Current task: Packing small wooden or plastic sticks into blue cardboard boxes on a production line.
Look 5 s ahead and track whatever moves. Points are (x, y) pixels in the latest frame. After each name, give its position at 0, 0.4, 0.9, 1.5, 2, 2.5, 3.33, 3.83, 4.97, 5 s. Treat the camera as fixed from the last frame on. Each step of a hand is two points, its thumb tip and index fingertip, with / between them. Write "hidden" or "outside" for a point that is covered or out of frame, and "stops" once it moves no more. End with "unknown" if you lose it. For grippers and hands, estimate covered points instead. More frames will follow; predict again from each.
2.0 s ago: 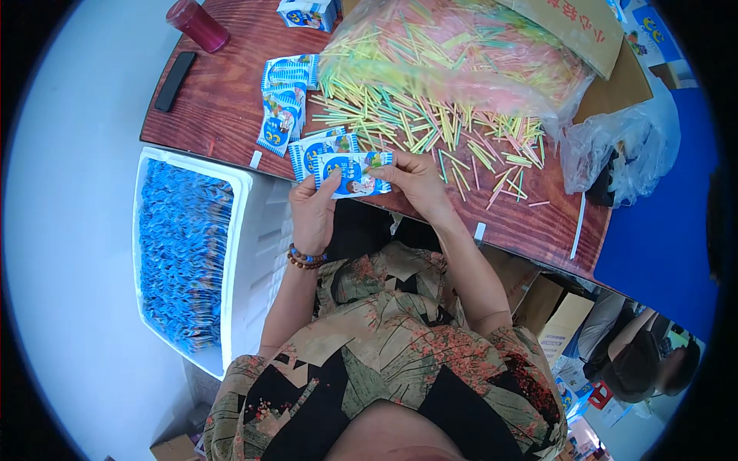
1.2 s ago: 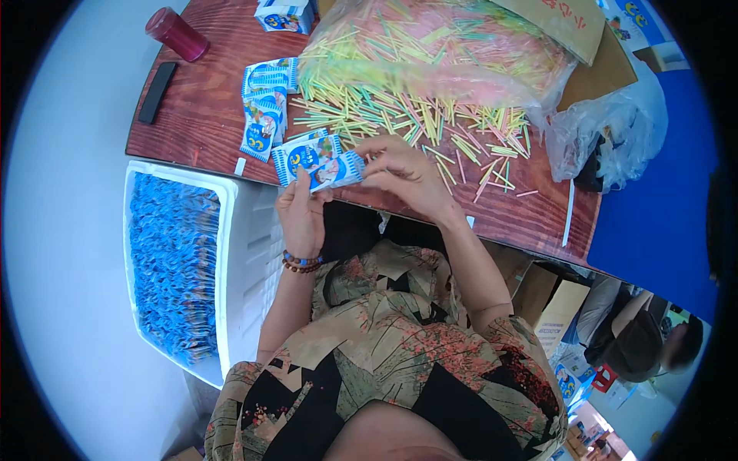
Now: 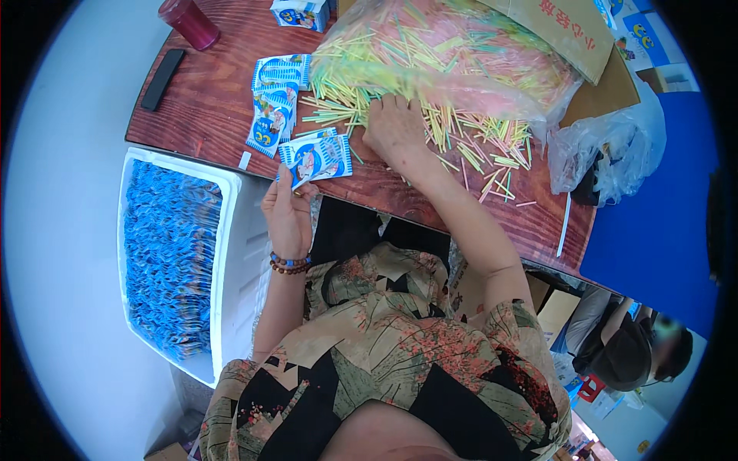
blue printed candy packet: (311, 163) (311, 162) (314, 150) (401, 74) (352, 60) (370, 99) (365, 106) (364, 107) (317, 109) (314, 111)
bunch of thin colored sticks: hidden (398, 103) (394, 104) (394, 124) (386, 112) (448, 87) (433, 102) (425, 91) hidden hidden
left hand: (280, 172)/(297, 173) (283, 170)/(300, 174) (281, 160)/(296, 158) (374, 64)/(389, 78) (325, 81)/(348, 83) (336, 106)/(356, 103) (340, 113)/(350, 105) (339, 113)/(350, 104) (307, 120)/(307, 105) (308, 124)/(306, 109)
right hand: (371, 127)/(379, 111) (386, 114)/(387, 106) (397, 102)/(399, 99) (379, 115)/(375, 120) (381, 107)/(370, 105) (454, 75)/(430, 55) (442, 90)/(413, 61) (423, 81)/(402, 56) (333, 104)/(328, 102) (329, 110)/(326, 107)

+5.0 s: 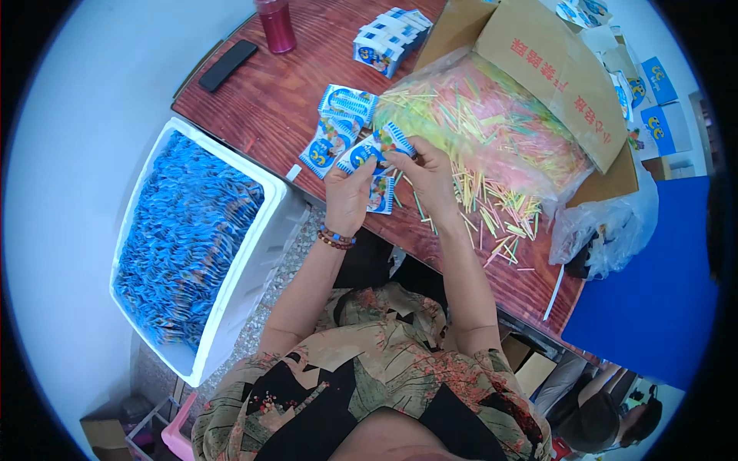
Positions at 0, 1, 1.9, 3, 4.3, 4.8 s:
blue printed candy packet: (375, 150) (319, 153) stops
blue printed candy packet: (381, 195) (362, 191) (380, 207) (403, 216) (385, 208) (385, 207)
left hand: (367, 159)/(368, 145) (347, 194)/(330, 189) (361, 200)/(364, 192) (366, 196)/(379, 197) (352, 196)/(361, 193) (353, 195)/(361, 193)
right hand: (390, 153)/(387, 149) (378, 187)/(389, 178) (392, 203)/(389, 203) (398, 235)/(396, 220) (437, 192)/(450, 160) (448, 169)/(451, 159)

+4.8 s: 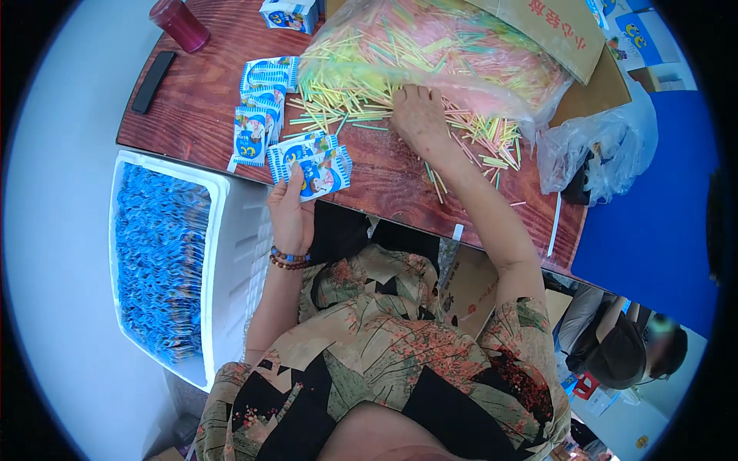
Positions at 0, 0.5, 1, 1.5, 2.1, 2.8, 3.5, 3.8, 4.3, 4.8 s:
blue printed candy packet: (321, 174) (323, 153) (403, 76) (358, 77) (367, 72) (378, 106) (375, 108) (374, 109) (375, 102) (373, 86)
bunch of thin colored sticks: (413, 97) (404, 95) (396, 130) (394, 101) (394, 106) (454, 83) (442, 85) (442, 86) (417, 86) hidden
left hand: (294, 168)/(303, 162) (295, 149)/(307, 145) (376, 60)/(386, 68) (332, 82)/(349, 78) (335, 78)/(355, 78) (343, 95)/(361, 94) (342, 98)/(361, 96) (345, 100)/(361, 100) (348, 97)/(369, 87) (350, 98)/(369, 83)
right hand: (401, 110)/(402, 98) (399, 99)/(401, 96) (380, 122)/(374, 126) (388, 93)/(380, 82) (387, 107)/(381, 91) (459, 72)/(433, 52) (444, 77)/(414, 57) (441, 78)/(411, 59) (417, 79)/(393, 53) (468, 70)/(441, 49)

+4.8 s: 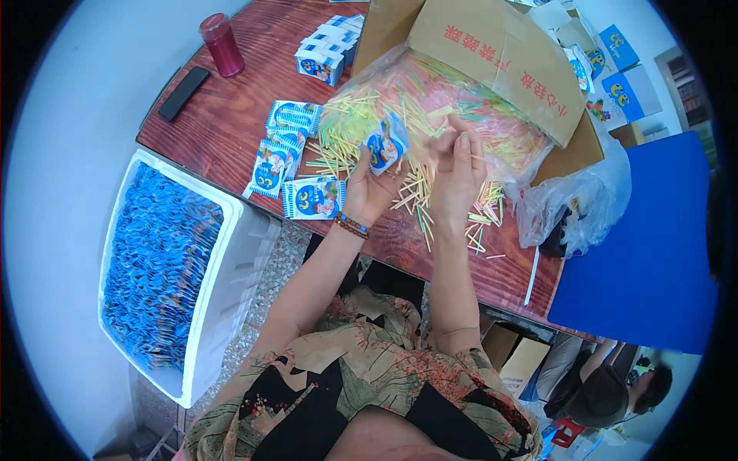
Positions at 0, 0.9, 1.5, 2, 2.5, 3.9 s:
blue printed candy packet: (386, 143) (271, 167) (264, 172) stops
blue printed candy packet: (312, 198) (312, 198) (318, 200) (314, 197) (303, 186) (348, 208)
left hand: (364, 150)/(381, 139) (271, 180)/(249, 162) (306, 204)/(290, 198) (300, 200)/(287, 209) (287, 198)/(279, 205) (313, 198)/(325, 199)
right hand: (463, 138)/(445, 118) (279, 157)/(281, 162) (360, 191)/(369, 177) (328, 179)/(339, 172) (330, 175)/(331, 167) (369, 223)/(369, 206)

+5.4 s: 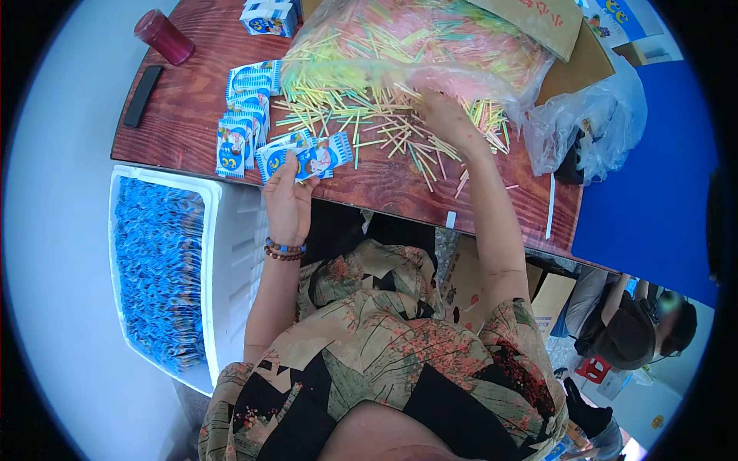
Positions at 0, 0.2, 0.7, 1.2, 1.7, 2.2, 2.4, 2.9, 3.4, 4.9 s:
blue printed candy packet: (319, 157) (330, 113) (396, 76) (337, 72) (344, 96) (344, 105) (346, 101) (333, 92) (267, 110) hidden
bunch of thin colored sticks: (409, 97) (400, 109) (380, 135) (365, 115) (420, 81) (391, 83) (392, 83) hidden hidden hidden
left hand: (285, 158)/(297, 155) (299, 114)/(313, 115) (360, 63)/(371, 72) (308, 91)/(334, 90) (307, 107)/(326, 103) (309, 107)/(328, 95) (310, 106)/(330, 92) (311, 106)/(330, 85) (253, 136)/(251, 124) (262, 139)/(203, 135)
right hand: (414, 101)/(418, 98) (396, 122)/(394, 128) (364, 131)/(360, 137) (351, 120)/(343, 115) (419, 71)/(398, 60) (382, 72)/(364, 64) (381, 75)/(361, 58) (369, 68)/(351, 48) (278, 101)/(275, 101) (230, 123)/(229, 106)

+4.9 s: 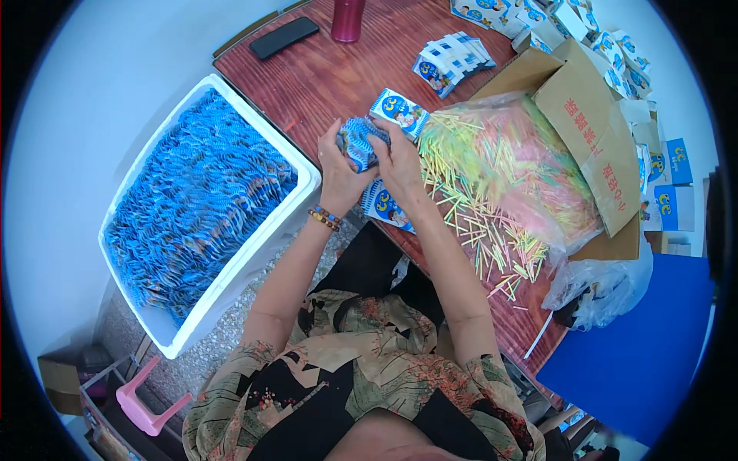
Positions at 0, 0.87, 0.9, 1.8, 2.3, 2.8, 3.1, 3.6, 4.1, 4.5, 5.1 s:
blue printed candy packet: (391, 207) (391, 207) (391, 207) (391, 207) (391, 207) (391, 207) (391, 207) (391, 207) (391, 207) (395, 207) (398, 194)
stack of blue candy packets: (361, 143) (372, 143) (370, 143) (262, 174) (185, 257) (188, 264) (193, 271) (190, 266) hidden hidden hidden
left hand: (377, 166)/(335, 125) (381, 157)/(329, 116) (382, 157)/(330, 115) (276, 220)/(236, 192) (199, 287)/(179, 270) (197, 272)/(188, 269) (205, 279)/(188, 278) (199, 274)/(187, 272) (182, 267)/(178, 268) (375, 198)/(371, 178) (386, 182)/(386, 174)
right hand: (373, 137)/(379, 122) (356, 159)/(370, 130) (358, 156)/(371, 129) (251, 190)/(263, 157) (184, 270)/(188, 242) (190, 262)/(184, 247) (200, 263)/(201, 263) (207, 272)/(207, 276) (382, 185)/(379, 178) (414, 206)/(429, 197) (424, 193)/(426, 192)

